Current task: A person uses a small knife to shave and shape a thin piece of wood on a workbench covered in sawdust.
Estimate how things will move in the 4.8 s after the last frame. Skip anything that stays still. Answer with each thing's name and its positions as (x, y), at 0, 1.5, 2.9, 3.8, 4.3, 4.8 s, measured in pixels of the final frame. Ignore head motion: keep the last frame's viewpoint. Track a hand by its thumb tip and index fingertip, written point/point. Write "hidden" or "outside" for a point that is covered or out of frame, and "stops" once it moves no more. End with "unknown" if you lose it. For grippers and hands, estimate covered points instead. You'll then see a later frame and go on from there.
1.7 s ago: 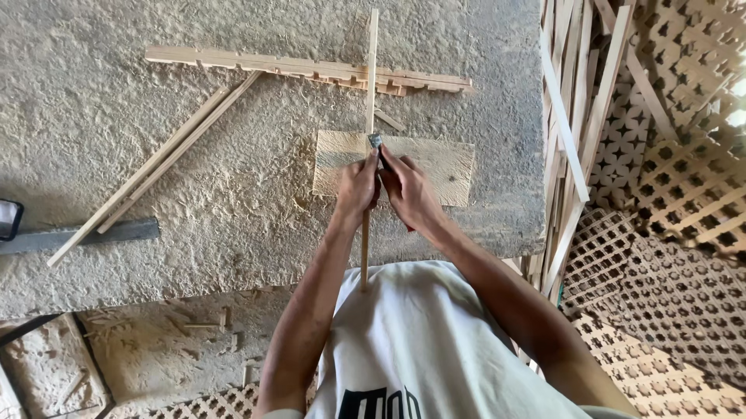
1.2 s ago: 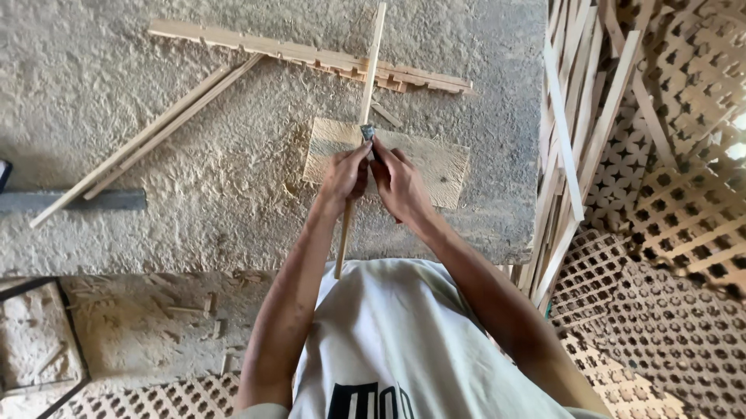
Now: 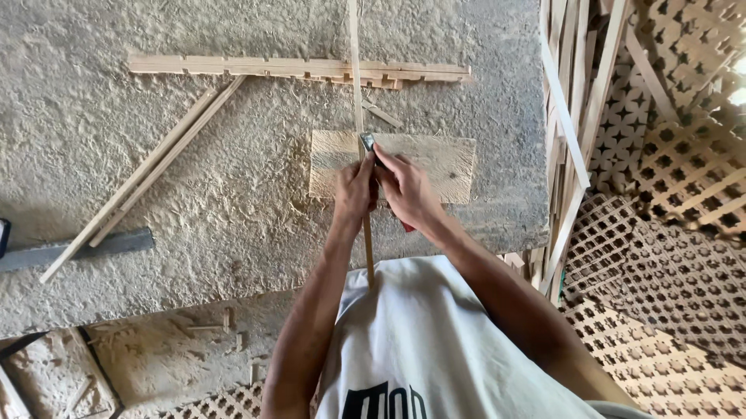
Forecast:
thin wooden strip: (360, 137) (351, 144) stops
small red-handled knife: (378, 162) (364, 149) (365, 141) (362, 154) stops
left hand: (369, 153)/(374, 178) (350, 144)/(353, 174) (360, 149)/(361, 181) (359, 148)/(364, 169) (353, 146)/(360, 173) (360, 148)/(369, 172)
right hand: (377, 171)/(373, 147) (366, 161)/(361, 137) (366, 154)/(362, 129) (364, 169)/(361, 143) (361, 166)/(356, 141) (368, 163)/(361, 138)

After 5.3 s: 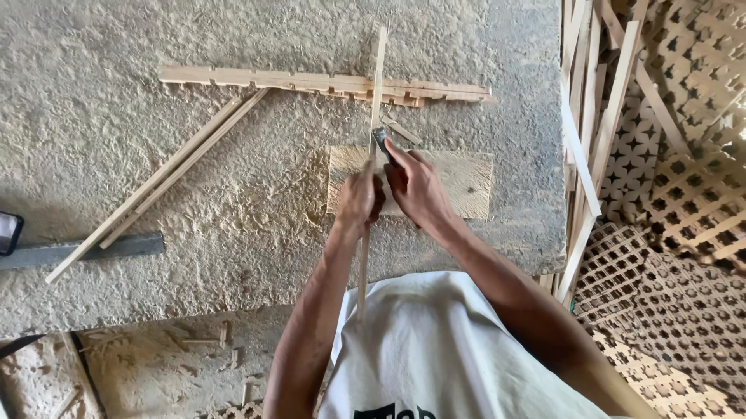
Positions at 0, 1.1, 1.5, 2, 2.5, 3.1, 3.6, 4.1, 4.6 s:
thin wooden strip: (372, 163) (373, 162) (383, 163) (378, 149) (378, 159) stops
left hand: (367, 163)/(382, 189) (381, 165)/(388, 185) (380, 166)/(390, 191) (378, 158)/(390, 164) (382, 159)/(391, 175) (386, 163)/(391, 182) (384, 153)/(390, 187) (386, 158)/(394, 182) (386, 156)/(389, 191)
right hand: (387, 168)/(386, 142) (390, 186)/(385, 157) (399, 168)/(397, 143) (396, 178)/(394, 152) (391, 176)/(389, 150) (399, 186)/(392, 157) (393, 174)/(387, 150) (396, 178)/(391, 156) (401, 176)/(392, 146)

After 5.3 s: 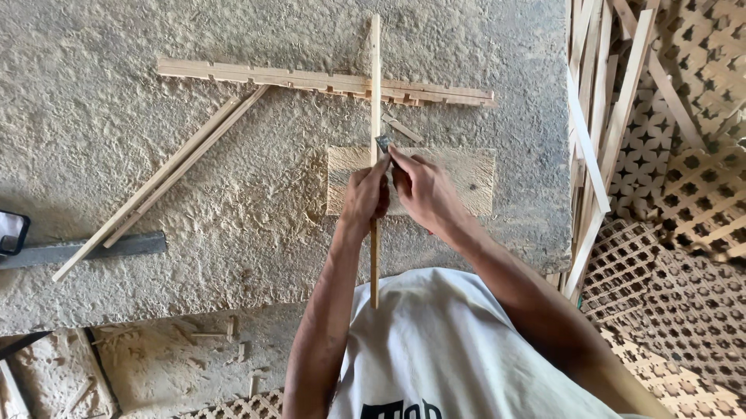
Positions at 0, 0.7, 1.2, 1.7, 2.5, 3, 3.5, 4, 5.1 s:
right hand: (397, 175)/(390, 150) (397, 167)/(386, 133) (399, 160)/(393, 138) (402, 173)/(394, 147) (400, 170)/(394, 145) (399, 182)/(393, 157) (402, 184)/(392, 152) (399, 181)/(390, 154) (398, 176)/(390, 148)

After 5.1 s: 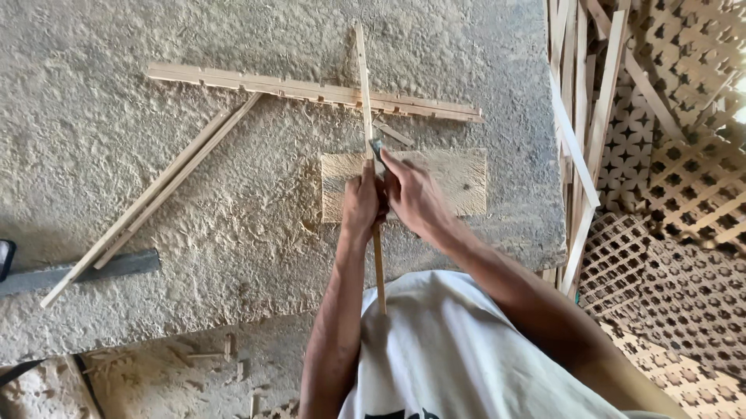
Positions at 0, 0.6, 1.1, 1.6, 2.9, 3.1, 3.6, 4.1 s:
left hand: (365, 161)/(380, 193) (364, 160)/(378, 190) (371, 157)/(388, 191) (370, 160)/(387, 193) (370, 162)/(381, 193) (365, 158)/(371, 191) (380, 157)/(386, 188) (370, 160)/(388, 189)
right hand: (392, 180)/(383, 152) (390, 166)/(380, 139) (390, 175)/(380, 150) (392, 182)/(383, 156) (399, 200)/(392, 162) (398, 201)/(391, 166) (398, 197)/(390, 166) (403, 191)/(391, 157)

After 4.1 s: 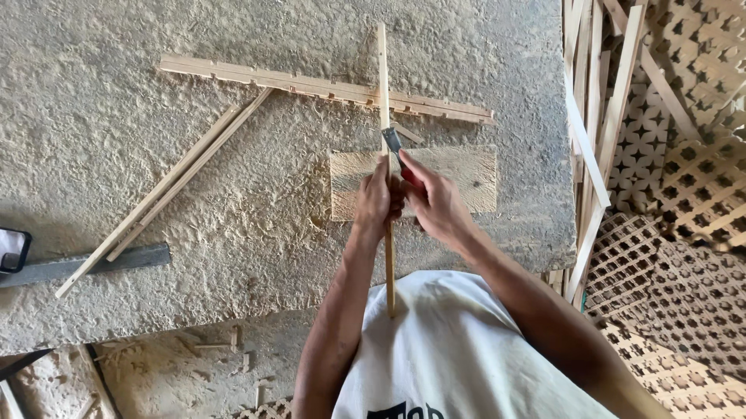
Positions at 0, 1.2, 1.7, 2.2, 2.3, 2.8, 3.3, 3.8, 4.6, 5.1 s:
left hand: (379, 157)/(397, 187) (385, 152)/(394, 182) (393, 156)/(382, 185) (386, 151)/(392, 182) (391, 154)/(400, 184) (392, 150)/(397, 181) (395, 154)/(398, 186) (393, 142)/(396, 181) (390, 151)/(380, 183) (391, 146)/(384, 180)

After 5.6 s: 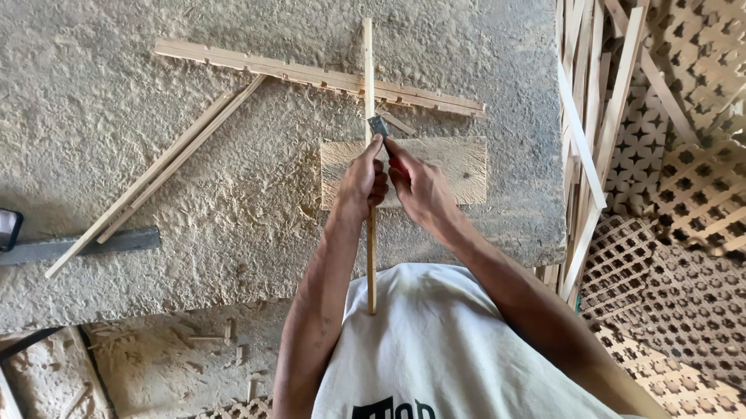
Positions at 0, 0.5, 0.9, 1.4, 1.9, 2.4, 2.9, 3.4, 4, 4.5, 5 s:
small red-handled knife: (390, 152) (391, 157) (391, 154) (390, 134) (388, 158) (387, 152) (389, 155) (390, 143) (390, 151) (394, 153) (390, 134)
left hand: (379, 133)/(367, 171) (385, 144)/(385, 174) (381, 147)/(386, 176) (386, 139)/(390, 173) (377, 138)/(369, 172) (378, 132)/(379, 170) (376, 141)/(366, 172) (379, 140)/(381, 172) (376, 135)/(380, 172) (381, 137)/(382, 171) (382, 143)/(388, 178)
right hand: (394, 171)/(387, 143) (397, 172)/(390, 146) (395, 174)/(390, 145) (391, 154)/(388, 120) (393, 175)/(387, 149) (390, 171)/(386, 144) (395, 169)/(389, 144) (392, 162)/(386, 133) (393, 170)/(387, 145) (398, 168)/(391, 143) (393, 155)/(388, 126)

